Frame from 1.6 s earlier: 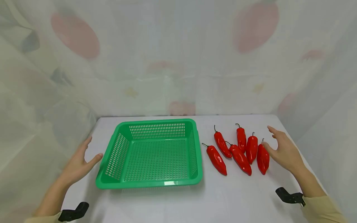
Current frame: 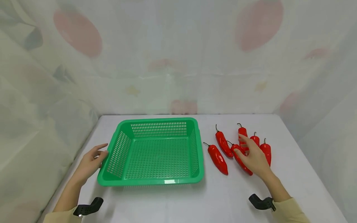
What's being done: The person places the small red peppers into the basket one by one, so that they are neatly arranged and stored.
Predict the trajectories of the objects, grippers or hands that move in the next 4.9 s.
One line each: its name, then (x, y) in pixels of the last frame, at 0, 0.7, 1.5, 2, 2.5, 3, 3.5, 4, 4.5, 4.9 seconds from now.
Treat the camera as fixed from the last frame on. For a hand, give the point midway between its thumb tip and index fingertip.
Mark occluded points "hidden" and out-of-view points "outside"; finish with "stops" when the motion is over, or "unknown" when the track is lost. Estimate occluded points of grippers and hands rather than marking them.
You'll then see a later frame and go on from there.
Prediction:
red chili pepper: (218, 159) (218, 159) (218, 159) (217, 158) (217, 158) (218, 152) (220, 145) (218, 140) (214, 135) (210, 129)
right hand: (234, 144) (223, 150) (215, 157) (213, 156) (212, 155) (214, 151) (217, 143) (215, 137) (211, 131) (206, 125)

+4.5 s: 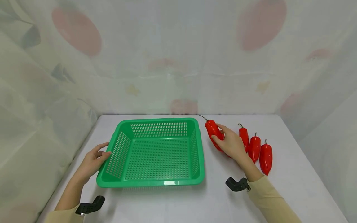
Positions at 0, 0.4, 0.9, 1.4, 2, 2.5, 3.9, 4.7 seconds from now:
red chili pepper: (215, 135) (211, 130) (200, 127) (188, 128) (176, 130) (167, 134) (144, 149) (137, 155)
right hand: (212, 131) (207, 125) (196, 122) (184, 122) (172, 124) (163, 129) (138, 144) (132, 150)

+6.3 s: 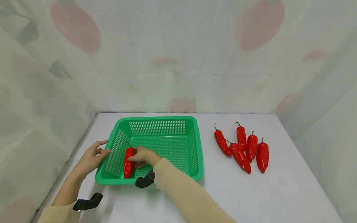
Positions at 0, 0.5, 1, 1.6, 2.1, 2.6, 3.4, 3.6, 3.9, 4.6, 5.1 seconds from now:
right hand: (127, 156) (128, 155) (130, 152) (133, 142) (145, 131) (156, 124) (180, 115) (188, 114) (196, 115) (212, 122) (217, 128)

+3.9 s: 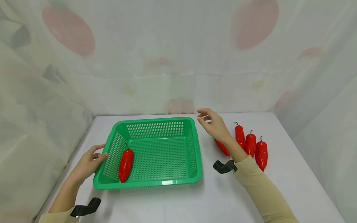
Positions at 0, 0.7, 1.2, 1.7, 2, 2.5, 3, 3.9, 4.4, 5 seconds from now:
red chili pepper: (221, 146) (221, 146) (221, 146) (221, 146) (220, 143) (220, 143) (219, 142) (218, 139) (217, 136) (216, 132)
right hand: (194, 116) (209, 122) (215, 128) (215, 132) (214, 133) (215, 134) (214, 137) (211, 132) (212, 128) (210, 123)

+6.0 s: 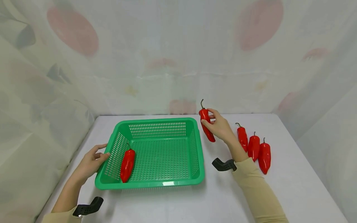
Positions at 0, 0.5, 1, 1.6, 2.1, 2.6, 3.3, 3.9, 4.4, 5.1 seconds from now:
red chili pepper: (207, 125) (197, 125) (184, 126) (172, 130) (164, 136) (155, 141) (145, 149) (141, 153) (144, 157) (142, 162)
right hand: (202, 116) (192, 114) (179, 115) (166, 119) (157, 126) (148, 130) (137, 138) (134, 143) (137, 148) (137, 152)

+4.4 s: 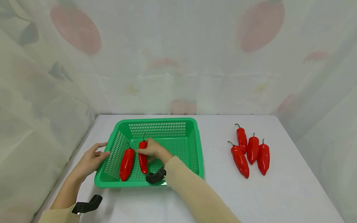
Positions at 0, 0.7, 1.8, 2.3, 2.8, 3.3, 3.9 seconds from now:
red chili pepper: (143, 157) (142, 161) (138, 164) stops
right hand: (137, 147) (137, 151) (136, 155) (135, 154) (136, 154) (138, 146) (139, 139)

